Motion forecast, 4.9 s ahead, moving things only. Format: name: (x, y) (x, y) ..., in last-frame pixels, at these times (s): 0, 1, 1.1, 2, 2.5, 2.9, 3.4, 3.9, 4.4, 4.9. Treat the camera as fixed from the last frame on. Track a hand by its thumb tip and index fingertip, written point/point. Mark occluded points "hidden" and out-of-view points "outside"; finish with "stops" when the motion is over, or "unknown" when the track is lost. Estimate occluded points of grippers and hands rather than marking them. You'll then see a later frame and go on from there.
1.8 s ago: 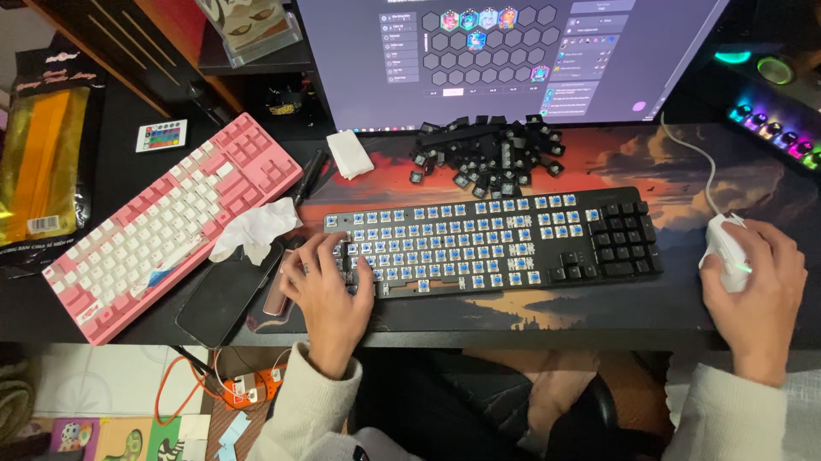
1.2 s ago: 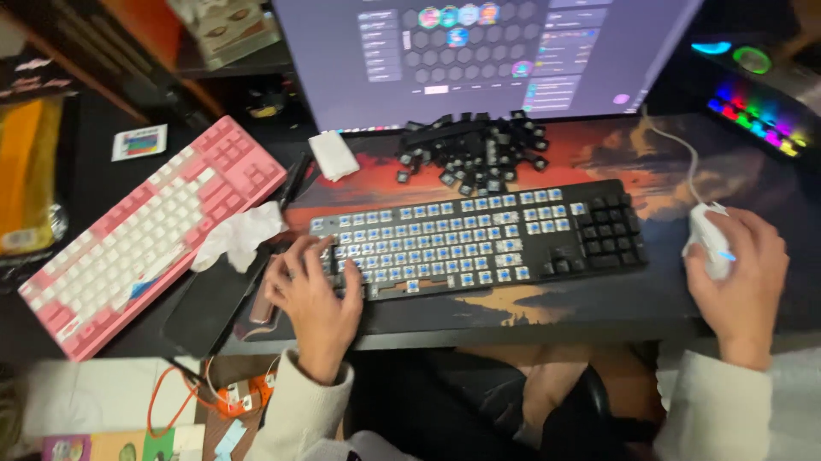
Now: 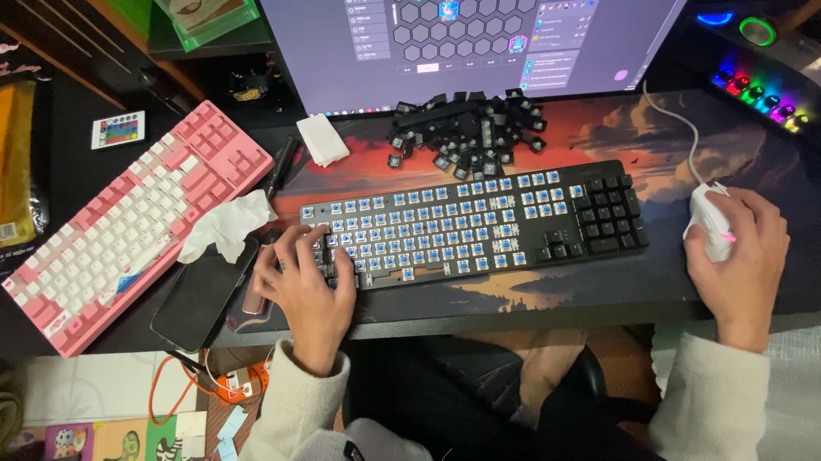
white wired computer mouse: (712, 222) (711, 221) (711, 219) (711, 219) (722, 218) stops
right hand: (699, 233)/(710, 200) (699, 229)/(709, 197) (699, 230)/(709, 197) (700, 226)/(711, 196) (710, 224)/(722, 195) (713, 221)/(730, 192) (715, 225)/(733, 195) stops

